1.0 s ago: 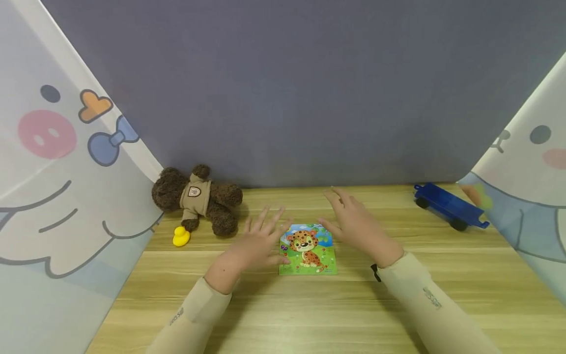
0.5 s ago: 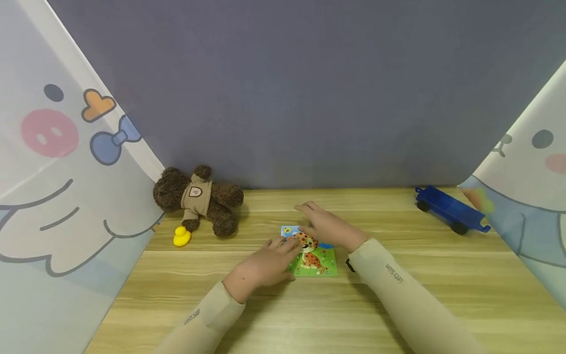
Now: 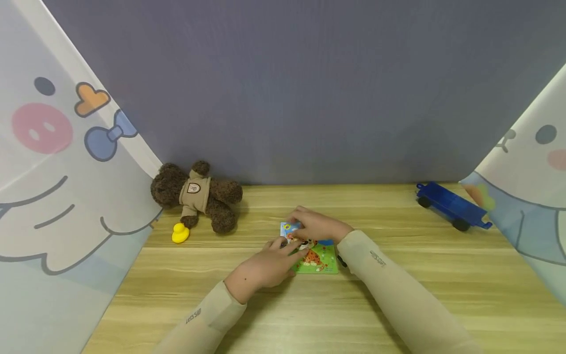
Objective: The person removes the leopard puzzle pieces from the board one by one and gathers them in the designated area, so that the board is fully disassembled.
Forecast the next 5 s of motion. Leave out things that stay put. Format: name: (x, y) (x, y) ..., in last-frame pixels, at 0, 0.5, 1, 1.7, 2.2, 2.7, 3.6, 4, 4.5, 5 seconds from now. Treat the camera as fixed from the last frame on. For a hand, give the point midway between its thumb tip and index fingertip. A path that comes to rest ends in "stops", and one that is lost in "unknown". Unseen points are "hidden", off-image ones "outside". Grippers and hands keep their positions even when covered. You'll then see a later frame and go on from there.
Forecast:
puzzle piece with yellow bee and leopard ear: (288, 229) (289, 228) (289, 229) (289, 229) (289, 229) (290, 229) (294, 228) (296, 227) (309, 221) (335, 224)
right hand: (286, 232) (284, 235) (284, 236) (285, 235) (286, 234) (288, 229) (292, 223) (295, 222) (309, 215) (335, 218)

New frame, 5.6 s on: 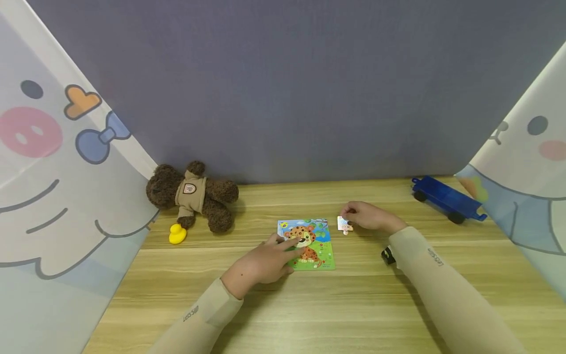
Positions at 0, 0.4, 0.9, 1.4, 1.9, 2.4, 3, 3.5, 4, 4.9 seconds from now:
right hand: (344, 219) (345, 219) (347, 218) (343, 215) (322, 211) (304, 217) (298, 228) (295, 233) stops

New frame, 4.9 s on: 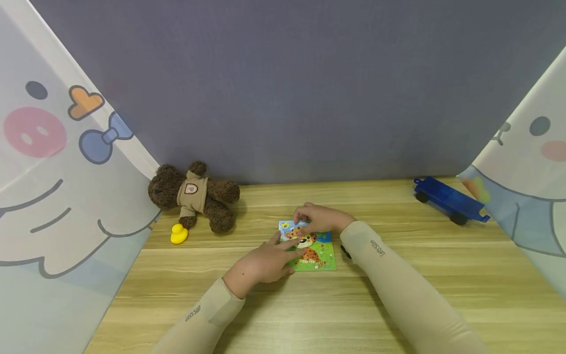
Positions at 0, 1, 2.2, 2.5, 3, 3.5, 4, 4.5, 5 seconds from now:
puzzle piece with leopard forehead: (302, 228) (302, 228) (302, 229) (301, 229) (305, 224) (323, 212) (345, 211) (360, 218) (365, 224)
right hand: (296, 234) (296, 233) (296, 228) (297, 226) (302, 218) (323, 209) (345, 208) (362, 216) (365, 224)

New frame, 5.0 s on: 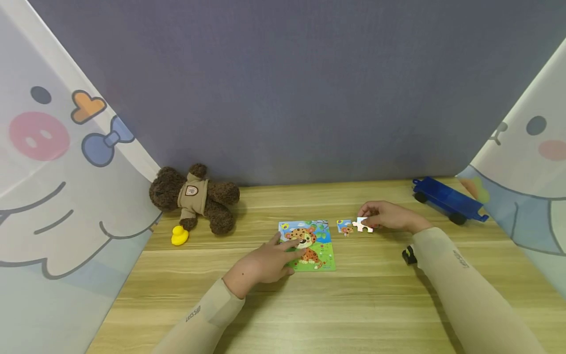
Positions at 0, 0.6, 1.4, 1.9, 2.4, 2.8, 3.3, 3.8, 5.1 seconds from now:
right hand: (364, 224) (363, 225) (361, 219) (347, 212) (330, 212) (323, 224) (317, 230) (315, 233) (315, 234)

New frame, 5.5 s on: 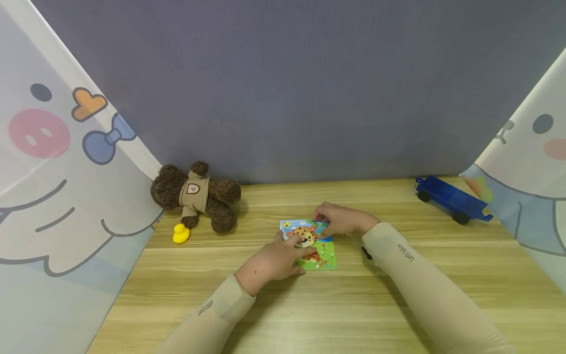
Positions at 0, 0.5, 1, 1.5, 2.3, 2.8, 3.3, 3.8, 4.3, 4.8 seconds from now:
puzzle piece with blue sky and green leaves: (321, 227) (321, 227) (320, 228) (320, 228) (319, 226) (320, 227) (337, 215) (367, 216) (387, 227) (386, 227)
right hand: (316, 233) (316, 233) (315, 234) (314, 234) (313, 228) (315, 225) (335, 208) (368, 210) (387, 221) (386, 224)

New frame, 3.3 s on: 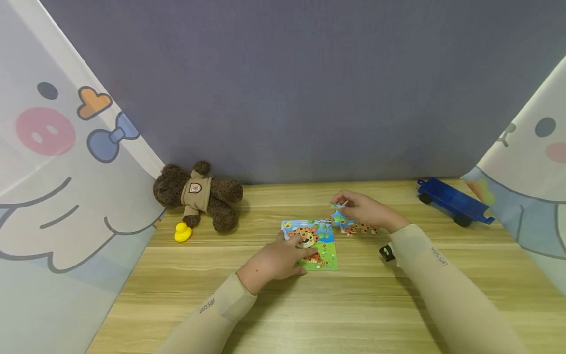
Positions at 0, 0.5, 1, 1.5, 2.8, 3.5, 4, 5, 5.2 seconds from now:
puzzle piece with blue sky and green leaves: (339, 215) (368, 217) (388, 228) stops
left hand: (312, 267) (313, 266) (313, 267) (313, 267) (314, 267) (296, 243) (285, 239) (289, 243) (289, 243)
right hand: (336, 208) (369, 211) (388, 222) (387, 225) (380, 218) (323, 224) (297, 230) (290, 245) (289, 246)

